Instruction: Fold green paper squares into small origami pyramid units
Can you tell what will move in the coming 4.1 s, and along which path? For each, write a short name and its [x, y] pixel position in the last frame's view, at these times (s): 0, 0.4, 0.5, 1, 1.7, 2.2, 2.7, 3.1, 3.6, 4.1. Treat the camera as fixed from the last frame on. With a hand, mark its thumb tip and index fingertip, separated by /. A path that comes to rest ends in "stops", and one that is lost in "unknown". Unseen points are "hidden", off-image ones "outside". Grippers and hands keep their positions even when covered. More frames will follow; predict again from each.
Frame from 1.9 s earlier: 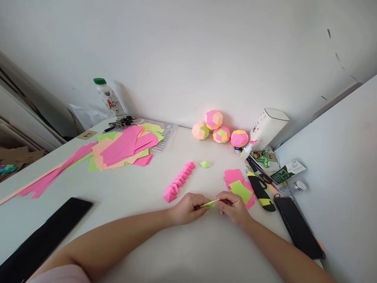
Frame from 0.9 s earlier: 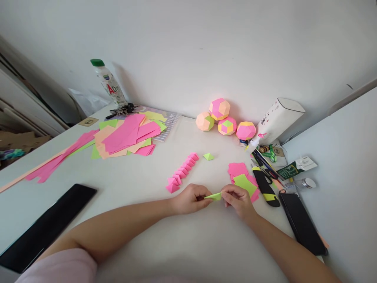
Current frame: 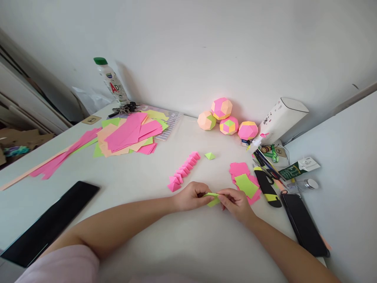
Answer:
left hand: [213, 198]/[208, 203] [215, 198]/[209, 205] [215, 197]/[209, 205] [214, 196]/[204, 207] [212, 199]/[209, 200] [213, 195]/[210, 195] [213, 199]/[209, 200] [210, 195]/[205, 195] [210, 196]/[208, 197] [210, 183]/[211, 190]
right hand: [219, 197]/[215, 197] [219, 198]/[215, 198] [219, 198]/[215, 198] [219, 197]/[216, 200] [217, 198]/[214, 201] [221, 194]/[221, 199] [218, 199]/[221, 201] [223, 194]/[223, 193] [221, 198]/[223, 201] [224, 192]/[224, 196]

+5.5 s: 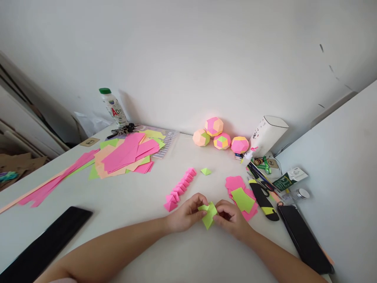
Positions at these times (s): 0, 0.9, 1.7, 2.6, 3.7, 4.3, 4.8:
left hand: [207, 212]/[207, 208] [209, 217]/[215, 210] [207, 218]/[219, 210] [209, 220]/[216, 221] [208, 220]/[215, 223] [207, 217]/[216, 219] [208, 220]/[214, 222]

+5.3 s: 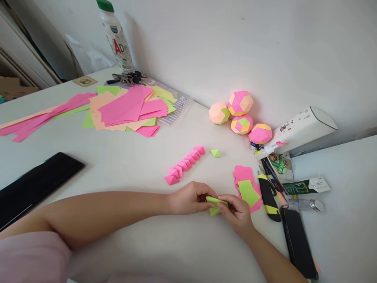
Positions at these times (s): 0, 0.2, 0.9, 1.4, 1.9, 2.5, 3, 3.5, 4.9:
left hand: [214, 207]/[218, 205] [215, 206]/[217, 204] [214, 203]/[212, 206] [213, 203]/[210, 205] [211, 201]/[208, 201] [214, 204]/[211, 204] [210, 203]/[209, 201] [213, 207]/[209, 208] [218, 195]/[211, 192]
right hand: [220, 204]/[218, 200] [219, 206]/[216, 201] [219, 205]/[216, 205] [220, 205]/[217, 205] [220, 204]/[217, 205] [217, 204]/[215, 205] [221, 203]/[220, 207] [220, 205]/[219, 209] [225, 201]/[222, 194]

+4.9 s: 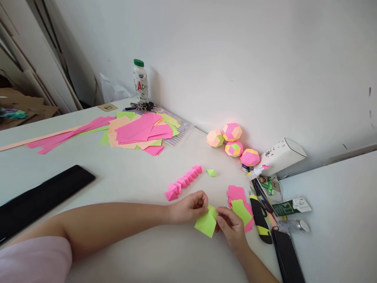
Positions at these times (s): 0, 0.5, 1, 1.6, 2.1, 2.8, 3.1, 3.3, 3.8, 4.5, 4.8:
left hand: [212, 209]/[206, 207] [211, 216]/[210, 207] [209, 223]/[215, 211] [209, 223]/[216, 212] [210, 221]/[213, 216] [208, 219]/[209, 222] [209, 220]/[210, 224] [207, 221]/[207, 227] [206, 223]/[201, 228] [210, 219]/[203, 219] [211, 212]/[205, 217]
right hand: [218, 218]/[216, 211] [215, 219]/[213, 217] [213, 220]/[210, 215] [213, 220]/[210, 216] [212, 221]/[208, 216] [213, 222]/[209, 218] [213, 220]/[209, 224] [212, 222]/[210, 229] [214, 221]/[216, 234] [216, 217]/[217, 226] [215, 221]/[214, 228]

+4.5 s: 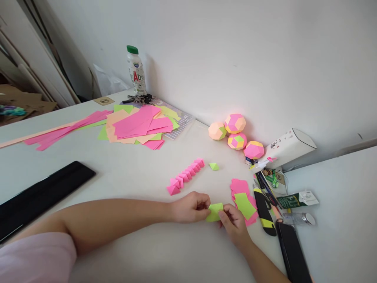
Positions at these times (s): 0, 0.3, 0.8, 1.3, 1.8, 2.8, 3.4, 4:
left hand: [212, 214]/[205, 213] [214, 207]/[208, 211] [213, 217]/[215, 209] [214, 216]/[217, 209] [213, 217]/[215, 209] [213, 216]/[215, 209] stops
right hand: [219, 211]/[220, 219] [218, 215]/[218, 221] [218, 214]/[215, 218] [218, 213]/[215, 206] [216, 214]/[214, 206] [216, 214]/[215, 206] [216, 215]/[214, 210] [216, 215]/[213, 211]

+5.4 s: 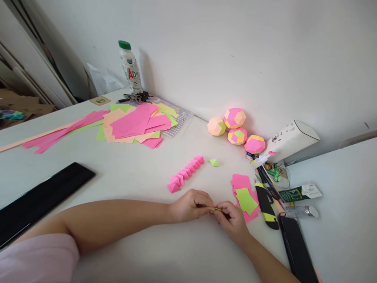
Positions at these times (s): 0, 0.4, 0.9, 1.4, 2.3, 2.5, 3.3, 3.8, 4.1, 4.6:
left hand: [215, 210]/[217, 215] [216, 210]/[219, 213] [216, 210]/[219, 213] [215, 210]/[217, 215] [211, 213]/[204, 214] [213, 209]/[200, 210] [216, 202]/[208, 210] [214, 200]/[206, 208] stops
right hand: [216, 210]/[216, 213] [216, 209]/[217, 211] [217, 209]/[218, 212] [216, 211]/[219, 216] [215, 215]/[218, 223] [218, 212]/[219, 219] [218, 218]/[215, 214] [221, 218]/[218, 211] [224, 215]/[219, 209] [217, 215]/[217, 209]

